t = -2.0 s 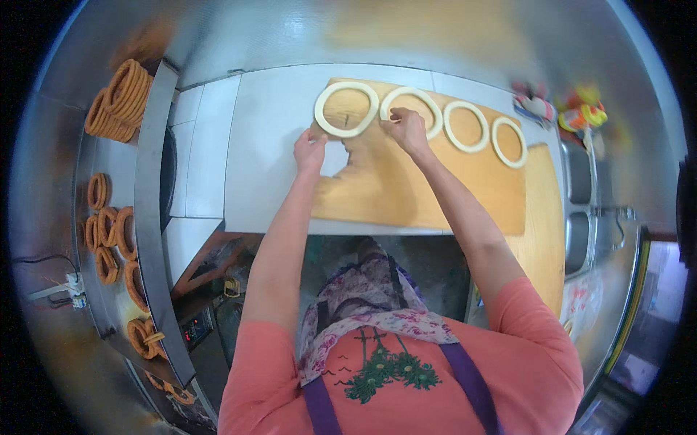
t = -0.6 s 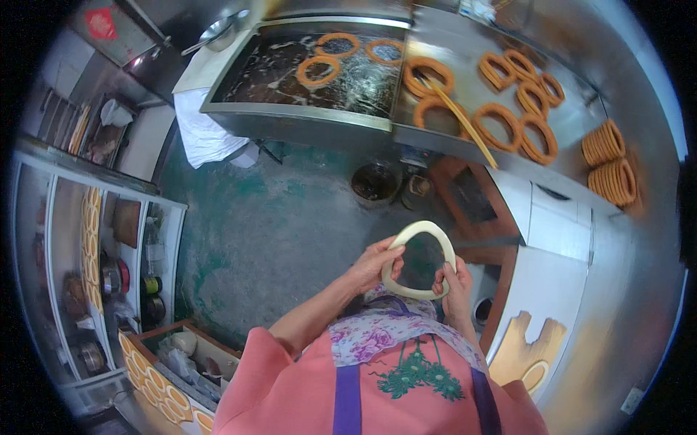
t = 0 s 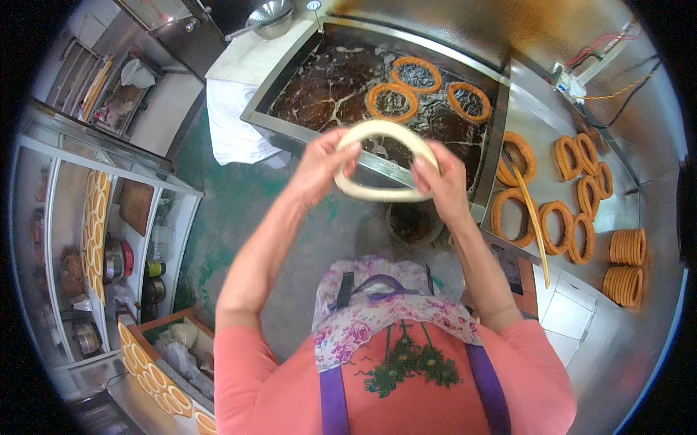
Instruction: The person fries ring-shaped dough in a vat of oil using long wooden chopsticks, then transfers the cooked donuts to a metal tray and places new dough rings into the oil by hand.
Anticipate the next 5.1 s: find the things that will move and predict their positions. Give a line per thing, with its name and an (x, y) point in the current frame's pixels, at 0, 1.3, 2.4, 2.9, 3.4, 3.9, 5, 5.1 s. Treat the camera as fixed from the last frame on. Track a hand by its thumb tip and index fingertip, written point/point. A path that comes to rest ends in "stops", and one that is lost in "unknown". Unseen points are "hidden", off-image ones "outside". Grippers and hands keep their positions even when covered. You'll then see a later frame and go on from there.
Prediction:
pale dough ring: (386, 161) (318, 64) hidden hidden hidden hidden hidden hidden
pale dough ring: (512, 423) (512, 423) (512, 423) (512, 423) (510, 420) (512, 419) (455, 336) (443, 315)
left hand: (361, 146)/(363, 140) (254, 63)/(255, 58) (433, 366)/(448, 372) (509, 401)/(516, 396) (518, 408)/(525, 404) (515, 409)/(515, 407) (421, 295)/(463, 291) (400, 272)/(446, 269)
right hand: (418, 159)/(411, 147) (328, 67)/(326, 64) (434, 385)/(440, 383) (473, 434)/(469, 432) (497, 426)/(491, 427) (506, 426)/(506, 423) (487, 339)/(484, 319) (476, 319)/(472, 298)

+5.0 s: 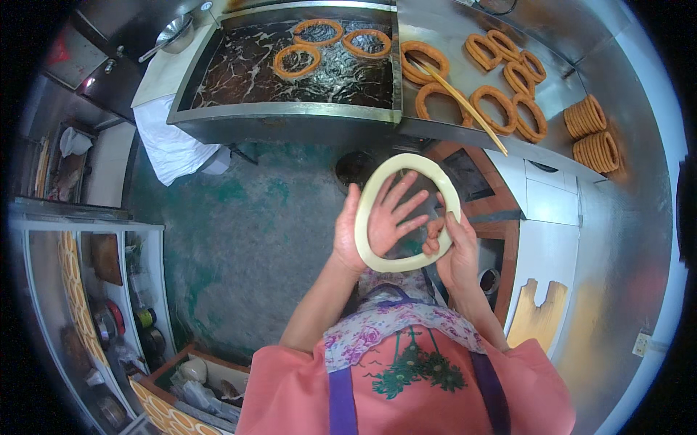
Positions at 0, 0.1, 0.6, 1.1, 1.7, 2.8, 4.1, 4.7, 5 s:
pale dough ring: (407, 213) (379, 190) (304, 84) (306, 56) (342, 46) hidden hidden hidden hidden
pale dough ring: (530, 368) (530, 368) (530, 368) (530, 368) (530, 368) (530, 368) (528, 367) (553, 343) (504, 318)
left hand: (350, 183)/(397, 167) (317, 165)/(368, 151) (271, 91)/(285, 91) (287, 67)/(298, 67) (329, 56)/(336, 52) (350, 187)/(362, 181) (532, 355)/(535, 353) (564, 312)/(564, 322) (498, 275)/(520, 280)
right hand: (453, 213)/(440, 196) (426, 192)/(415, 176) (332, 108)/(330, 100) (322, 74)/(329, 70) (355, 54)/(357, 51) (370, 167)/(372, 168) (515, 377)/(512, 381) (548, 357)/(550, 342) (521, 314)/(514, 299)

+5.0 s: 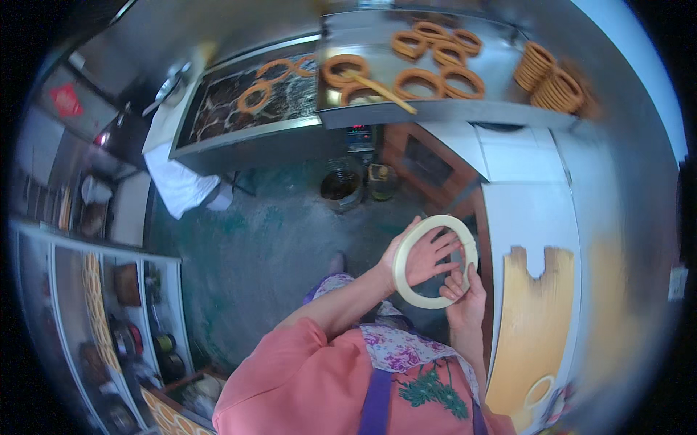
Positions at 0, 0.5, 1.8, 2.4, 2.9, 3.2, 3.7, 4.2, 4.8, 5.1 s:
pale dough ring: (435, 262) (195, 136) (222, 75) hidden hidden hidden hidden hidden hidden hidden
long wooden chopsticks: (381, 91) (381, 91) (381, 91) (381, 91) (381, 91) (382, 83) (392, 49) outside (302, 64) (313, 64)
golden fried dough ring: (345, 71) (345, 71) (345, 71) (345, 71) (345, 71) (345, 71) (352, 69) (380, 58) stops
left hand: (419, 218)/(453, 221) (213, 143)/(242, 135) (225, 85)/(227, 80) (186, 110)/(186, 105) (225, 128)/(228, 122) (223, 129)/(225, 122) (223, 182)/(223, 178) (220, 218)/(222, 214) stops
right hand: (475, 265)/(463, 250) (266, 143)/(263, 143) (247, 81)/(247, 79) (238, 113)/(245, 118) (403, 116)/(404, 124) (428, 91)/(430, 95) (402, 36)/(411, 41) outside (301, 52)/(303, 57) (309, 53)/(310, 56)

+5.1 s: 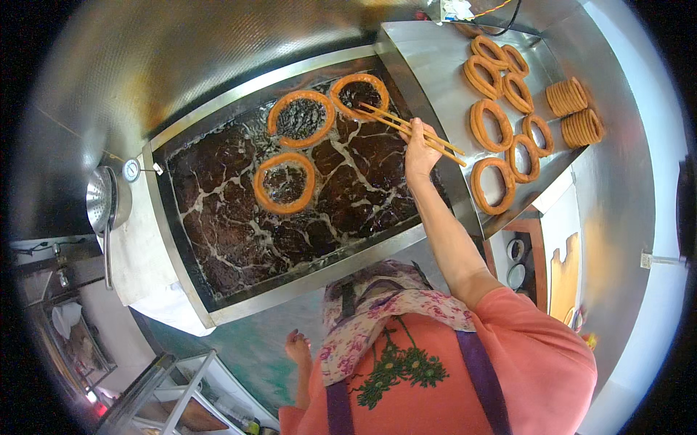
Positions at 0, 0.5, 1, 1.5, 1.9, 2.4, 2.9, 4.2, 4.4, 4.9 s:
long wooden chopsticks: (412, 132) (401, 140) (384, 143) (386, 134) (390, 136) (415, 124) (476, 86) (535, 92) (478, 90) (343, 143)
golden fried dough ring: (359, 97) (349, 105) (348, 91) (334, 83) (331, 104) (352, 104) (403, 66) (422, 58) stops
left hand: (298, 336)/(296, 329) (299, 335)/(297, 330) (295, 338)/(293, 335) (299, 330)/(301, 329) (303, 327)/(304, 327) (313, 322)/(314, 322) (328, 317)/(327, 314) (343, 318)/(344, 314) (345, 322)/(346, 317) (345, 331)/(343, 327)
right hand: (417, 120)/(413, 123) (420, 137)/(414, 140) (413, 157)/(406, 153) (425, 150)/(416, 148) (428, 141)/(419, 140) (459, 134)/(451, 133) (526, 108)/(517, 105) (567, 99)/(559, 97) (534, 100)/(521, 96) (334, 148)/(333, 147)

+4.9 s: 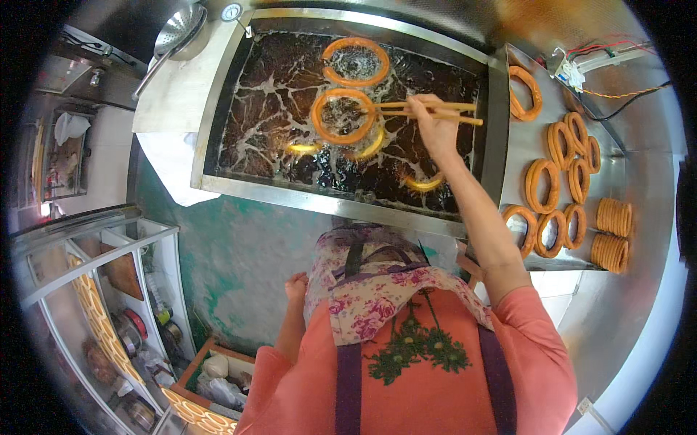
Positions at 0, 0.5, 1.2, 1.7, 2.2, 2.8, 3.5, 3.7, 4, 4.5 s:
long wooden chopsticks: (419, 110) (427, 104) (446, 148) (428, 161) (415, 157) (459, 126) (516, 169) (521, 170) (556, 192) (558, 226)
golden fried dough ring: (343, 115) (367, 127) (375, 136) (369, 135) (354, 117) (379, 64) (435, 69) (444, 72) (500, 87) (523, 152)
left hand: (304, 277)/(305, 272) (295, 269)/(297, 264) (290, 263)/(292, 259) (276, 258)/(280, 254) (274, 255)/(277, 251) (279, 251)/(282, 248) unknown
right hand: (414, 100)/(414, 100) (424, 91)/(424, 94) (467, 143)/(463, 144) (448, 157)/(445, 156) (449, 168)/(444, 166) (496, 152)/(489, 148) (539, 186)/(533, 183) (545, 195)/(539, 189) (574, 233)/(568, 227) (574, 248)/(570, 244)

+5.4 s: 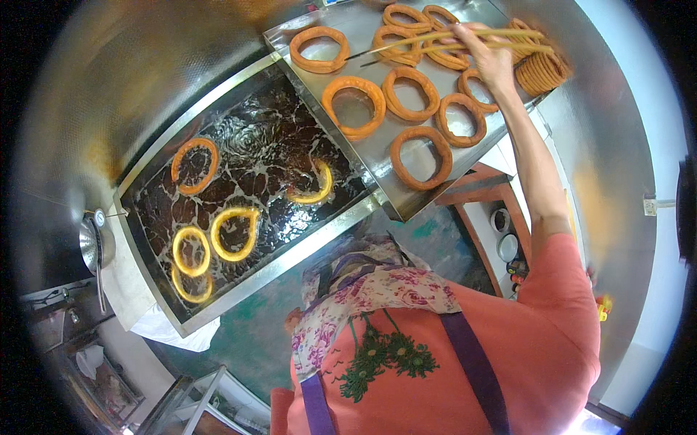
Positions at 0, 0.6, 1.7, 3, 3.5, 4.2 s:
long wooden chopsticks: (452, 42) (520, 97) (455, 85) (432, 37) (247, 106) (230, 133)
fried dough ring with a gap: (195, 165) (195, 165) (195, 165) (195, 165) (195, 165) (209, 161)
left hand: (294, 312)/(298, 309) (296, 304)/(298, 303) (300, 310)/(300, 307) (304, 313)/(305, 310) (309, 323)/(308, 319) (290, 327)/(290, 323)
right hand: (458, 30)/(452, 29) (514, 86)/(508, 87) (441, 81)/(437, 81) (443, 24)/(443, 22) (254, 84)/(255, 86) (226, 123)/(228, 124)

